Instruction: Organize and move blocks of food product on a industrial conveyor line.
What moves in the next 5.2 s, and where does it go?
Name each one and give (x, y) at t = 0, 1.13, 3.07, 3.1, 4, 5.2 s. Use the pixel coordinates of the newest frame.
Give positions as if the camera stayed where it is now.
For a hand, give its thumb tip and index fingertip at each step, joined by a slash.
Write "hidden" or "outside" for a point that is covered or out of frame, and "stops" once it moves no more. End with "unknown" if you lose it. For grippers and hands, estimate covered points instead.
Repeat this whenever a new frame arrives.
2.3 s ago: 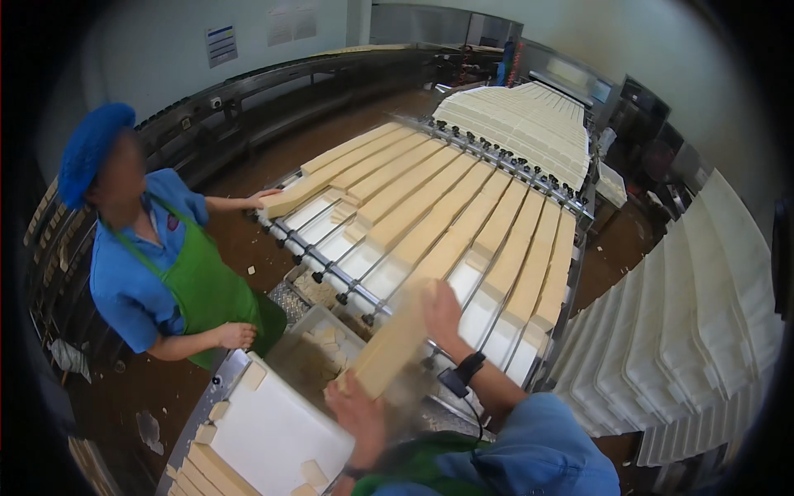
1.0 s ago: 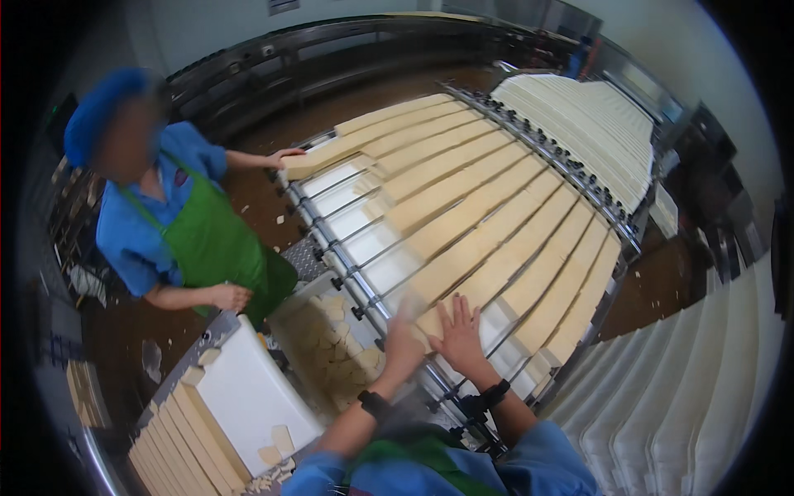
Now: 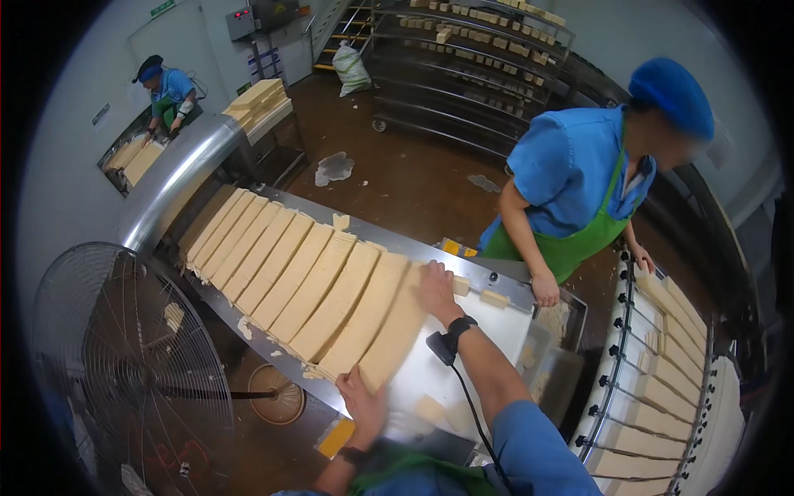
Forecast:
long beige wafer block: (397, 325) (497, 388) (593, 495) (594, 495) (625, 488) (625, 488)
small beige wafer piece: hidden hidden hidden hidden (506, 459) (507, 433)
left hand: (384, 387)/(354, 367) (431, 395)/(427, 367) (534, 483)/(557, 474) (535, 484)/(558, 474) (503, 458)/(530, 449) (500, 433)/(523, 415)
right hand: (411, 286)/(421, 270) (522, 372)/(539, 370) (559, 482)/(582, 486) (558, 482)/(581, 486) outside outside

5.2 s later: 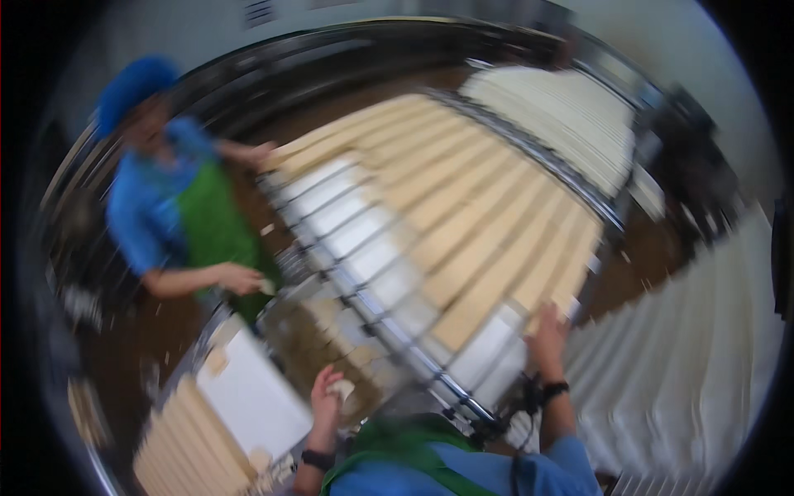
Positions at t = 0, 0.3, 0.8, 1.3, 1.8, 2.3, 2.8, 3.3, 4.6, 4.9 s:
long beige wafer block: (216, 430) (216, 430) (207, 429) (215, 429) (236, 411) (248, 407) (430, 360) (490, 355) (504, 344) (503, 346)
left hand: (337, 397)/(332, 367) (302, 392)/(287, 372) (262, 460)/(240, 470) (269, 457)/(245, 466) (266, 445)/(237, 441) (275, 441)/(241, 431) (389, 412)/(369, 376) (461, 388)/(454, 360) (329, 389)/(321, 373) (345, 419)/(348, 409)
right hand: (527, 339)/(548, 306) (501, 312)/(516, 275) (207, 393)/(195, 379) (206, 392)/(199, 376) (235, 362)/(244, 342) (251, 363)/(260, 344) (478, 306)/(495, 297) (510, 310)/(525, 303) (456, 388)/(451, 378) (465, 389)/(453, 379)

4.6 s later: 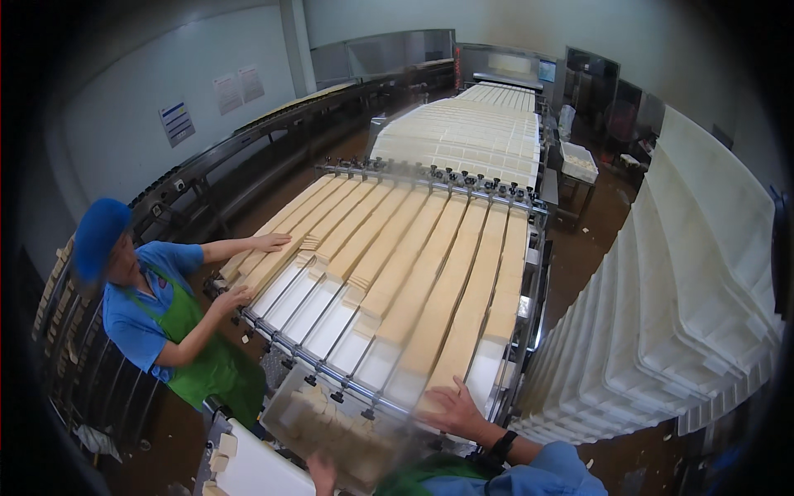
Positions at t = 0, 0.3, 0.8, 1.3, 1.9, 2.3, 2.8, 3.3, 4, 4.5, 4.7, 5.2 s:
long beige wafer block: (453, 366) (452, 368) (453, 364) (456, 361) (467, 322) stops
long beige wafer block: outside outside outside outside outside outside outside (281, 480) (394, 416) (479, 391) (483, 384) (480, 395)
left hand: (332, 460)/(319, 450) (353, 481)/(353, 472) (356, 479)/(353, 476) (359, 479)/(354, 474) outside outside outside outside (377, 463)/(347, 439) (466, 437)/(440, 412) (467, 426)/(441, 404) (451, 441)/(445, 407)
right hand: (430, 420)/(420, 413) (438, 418)/(420, 413) (437, 420)/(424, 416) (440, 418)/(422, 410) (426, 408)/(406, 381) outside/(228, 492) outside/(216, 490) (246, 451)/(248, 433) (434, 361)/(449, 348) (490, 334)/(496, 323) (486, 366)/(493, 347) (475, 433)/(460, 420)

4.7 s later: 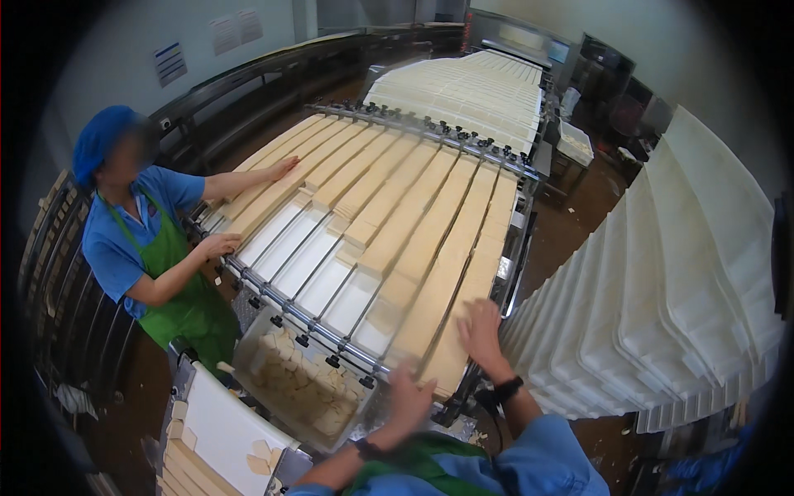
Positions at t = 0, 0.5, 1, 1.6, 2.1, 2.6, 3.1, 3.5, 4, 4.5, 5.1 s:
long beige wafer block: (454, 340) (451, 350) (454, 338) (461, 324) (470, 298) stops
long beige wafer block: outside outside outside outside outside (216, 470) (221, 470) (222, 470) (231, 438) (233, 378) (301, 259)
small beige wafer piece: hidden (427, 400) (318, 407) hidden hidden hidden hidden hidden hidden hidden hidden
left hand: (435, 382)/(409, 356) (416, 397)/(413, 359) (316, 411)/(298, 398) (332, 430)/(320, 421) (285, 465)/(275, 458) outside (254, 494)/outside (254, 489)/outside (259, 470)/(233, 473) (247, 421)/(220, 418) (295, 295)/(272, 273)
right hand: (459, 321)/(468, 302) (442, 391)/(427, 375) (442, 389)/(431, 384) (441, 383)/(426, 377) (421, 389)/(395, 363) (203, 457)/(186, 446) (187, 450)/(179, 438) (188, 452)/(180, 437) (210, 396)/(212, 377) (237, 342)/(238, 319) (317, 230)/(340, 225)

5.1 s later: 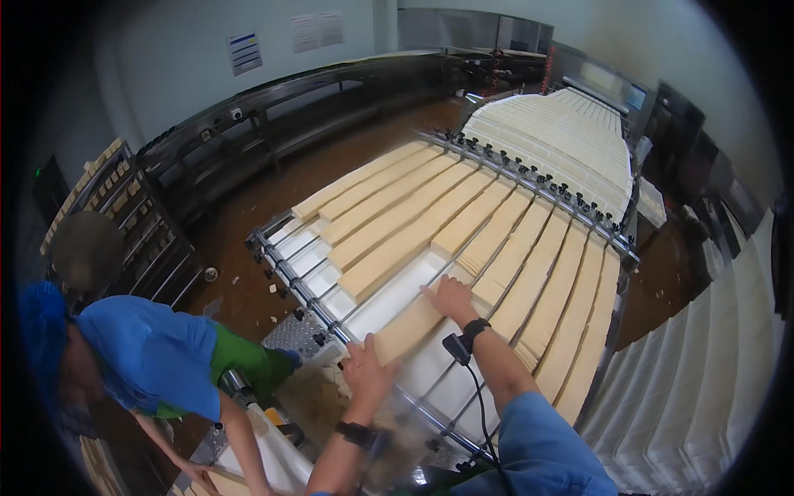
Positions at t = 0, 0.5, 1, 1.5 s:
long beige wafer block: (409, 327) (415, 321) (407, 328) (378, 365)
left hand: (396, 366)/(371, 337) (397, 347)/(368, 322) (392, 359)/(372, 331) (307, 473)/(286, 464)
right hand: (422, 287)/(445, 283) (429, 288)/(446, 265) (399, 350)/(406, 313) (318, 421)/(300, 401)

